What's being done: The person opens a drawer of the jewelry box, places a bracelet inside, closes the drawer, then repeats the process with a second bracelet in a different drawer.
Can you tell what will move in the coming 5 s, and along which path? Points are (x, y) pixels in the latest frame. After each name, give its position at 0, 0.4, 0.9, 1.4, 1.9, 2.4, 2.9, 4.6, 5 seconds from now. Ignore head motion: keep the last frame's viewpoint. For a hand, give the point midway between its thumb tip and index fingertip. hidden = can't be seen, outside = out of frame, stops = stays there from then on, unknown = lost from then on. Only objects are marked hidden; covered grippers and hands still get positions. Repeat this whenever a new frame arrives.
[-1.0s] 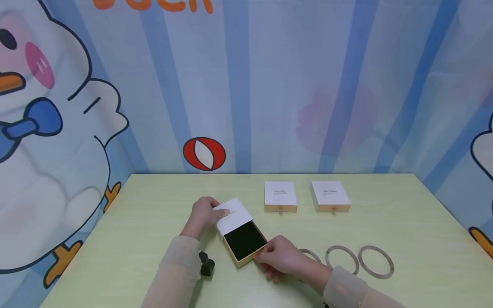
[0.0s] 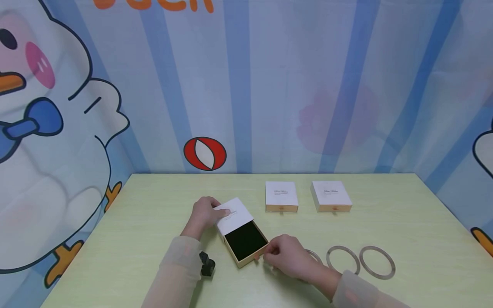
right hand: (262, 250) (264, 249) (267, 247) (270, 246) (275, 244) (280, 242) (288, 239) (299, 242) (299, 243)

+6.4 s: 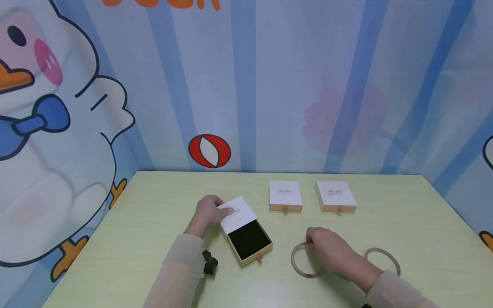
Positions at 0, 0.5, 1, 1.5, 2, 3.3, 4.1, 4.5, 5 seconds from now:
silver bangle bracelet: (307, 259) (306, 258) (306, 258) (305, 258) (303, 258) (299, 255) (295, 254) (293, 253) (291, 252)
right hand: (303, 237) (302, 237) (303, 238) (303, 237) (302, 237) (297, 235) (294, 234) (292, 233) (290, 232)

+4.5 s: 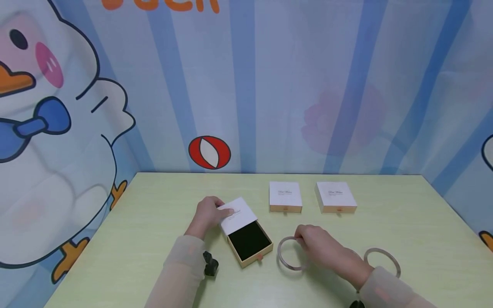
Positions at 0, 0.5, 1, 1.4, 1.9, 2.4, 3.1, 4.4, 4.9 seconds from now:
silver bangle bracelet: (293, 253) (291, 252) (290, 252) (289, 251) (286, 249) (281, 248) (273, 243) (261, 236) (259, 233)
right hand: (292, 234) (290, 233) (290, 233) (289, 233) (286, 231) (282, 229) (277, 226) (267, 221) (265, 218)

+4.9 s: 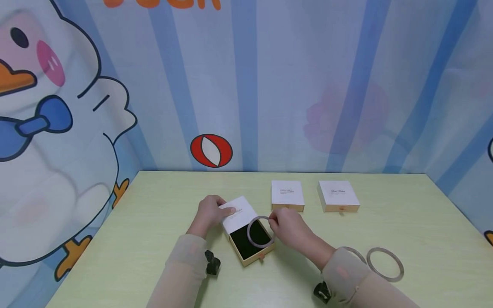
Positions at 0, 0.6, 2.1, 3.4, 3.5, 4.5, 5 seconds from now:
silver bangle bracelet: (261, 232) (259, 234) (250, 240) stops
right hand: (267, 217) (266, 219) (260, 227) (260, 231) (259, 231) (262, 229) (258, 238)

